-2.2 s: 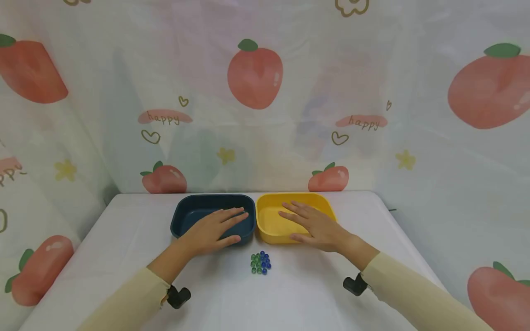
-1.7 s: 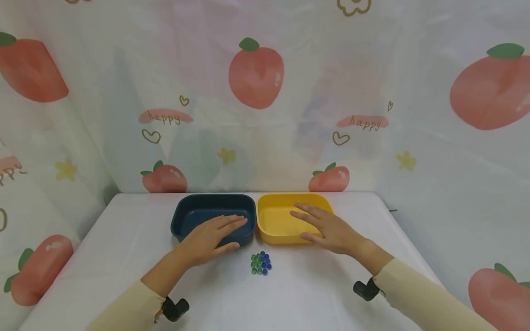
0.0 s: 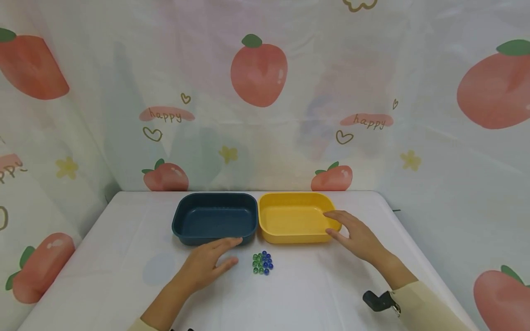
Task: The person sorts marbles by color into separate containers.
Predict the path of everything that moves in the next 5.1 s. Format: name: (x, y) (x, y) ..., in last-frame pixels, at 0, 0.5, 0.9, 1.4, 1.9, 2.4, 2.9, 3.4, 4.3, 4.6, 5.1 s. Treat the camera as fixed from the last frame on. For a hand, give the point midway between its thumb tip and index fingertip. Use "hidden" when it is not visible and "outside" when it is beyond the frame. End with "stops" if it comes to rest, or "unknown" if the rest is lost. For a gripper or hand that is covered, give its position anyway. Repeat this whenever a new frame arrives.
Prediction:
left hand: (252, 249) (251, 250) (252, 251) (255, 252) (255, 250) (256, 250) (257, 250) (258, 250) (261, 250) stops
right hand: (334, 224) (338, 222) (341, 219) (344, 217) stops

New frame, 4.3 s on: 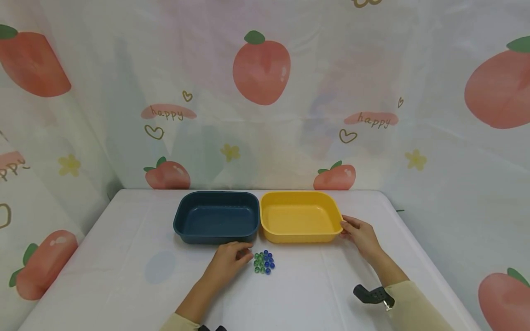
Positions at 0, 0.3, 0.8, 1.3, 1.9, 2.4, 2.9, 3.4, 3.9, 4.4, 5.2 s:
green glass marble: (257, 256) (257, 256) (257, 256) (258, 256) (257, 255) (258, 255) (257, 255) (257, 254) (258, 254) (259, 251) (263, 246)

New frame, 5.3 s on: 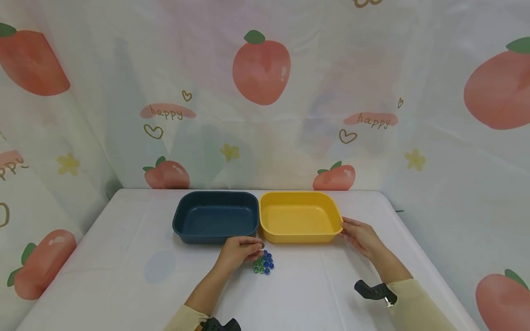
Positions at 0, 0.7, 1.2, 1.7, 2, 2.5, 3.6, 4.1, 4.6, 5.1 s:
green glass marble: (263, 246) (266, 235) (269, 228) (274, 225) (275, 225) (328, 227) stops
left hand: (271, 243) (275, 232) (278, 226) (282, 223) (282, 223) (283, 224) (270, 242) (264, 251) (266, 258) (267, 262)

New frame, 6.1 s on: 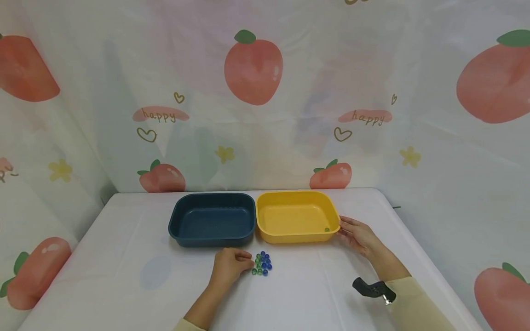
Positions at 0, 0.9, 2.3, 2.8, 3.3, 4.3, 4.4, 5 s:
green glass marble: (253, 260) (253, 257) (265, 241) (269, 232) (271, 227) (275, 221) (275, 222) (306, 200)
left hand: (262, 261) (262, 255) (274, 241) (277, 233) (278, 227) stops

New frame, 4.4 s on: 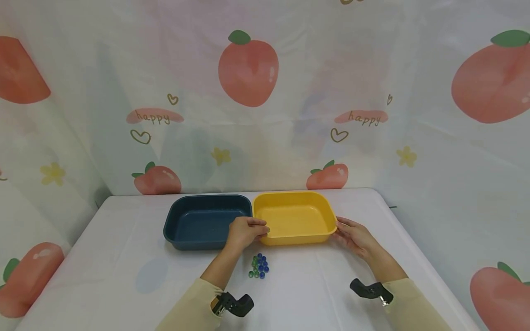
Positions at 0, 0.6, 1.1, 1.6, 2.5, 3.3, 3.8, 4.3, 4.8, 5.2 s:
green glass marble: (268, 230) (299, 209) (299, 209) (299, 209) hidden hidden hidden hidden hidden hidden
left hand: (276, 226) (276, 229) (274, 241) (273, 251) (261, 261) (258, 263) (257, 264) (257, 267) (259, 270) (260, 272)

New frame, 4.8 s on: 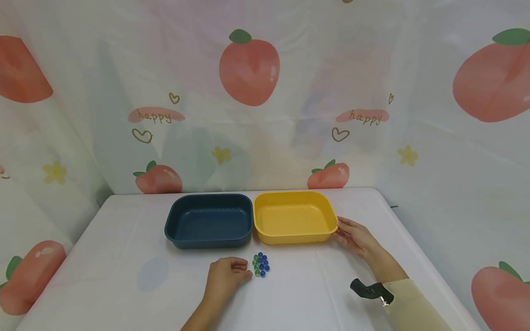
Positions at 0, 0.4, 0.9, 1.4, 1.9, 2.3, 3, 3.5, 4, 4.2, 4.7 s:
green glass marble: (249, 272) (249, 272) (248, 272) (247, 270) (247, 267) (247, 265) (251, 256) (259, 248) (265, 238) (266, 234) (268, 229)
left hand: (260, 269) (260, 271) (260, 271) (259, 270) (257, 268) (257, 266) (261, 257) (268, 248) (274, 238) (275, 235) (276, 227)

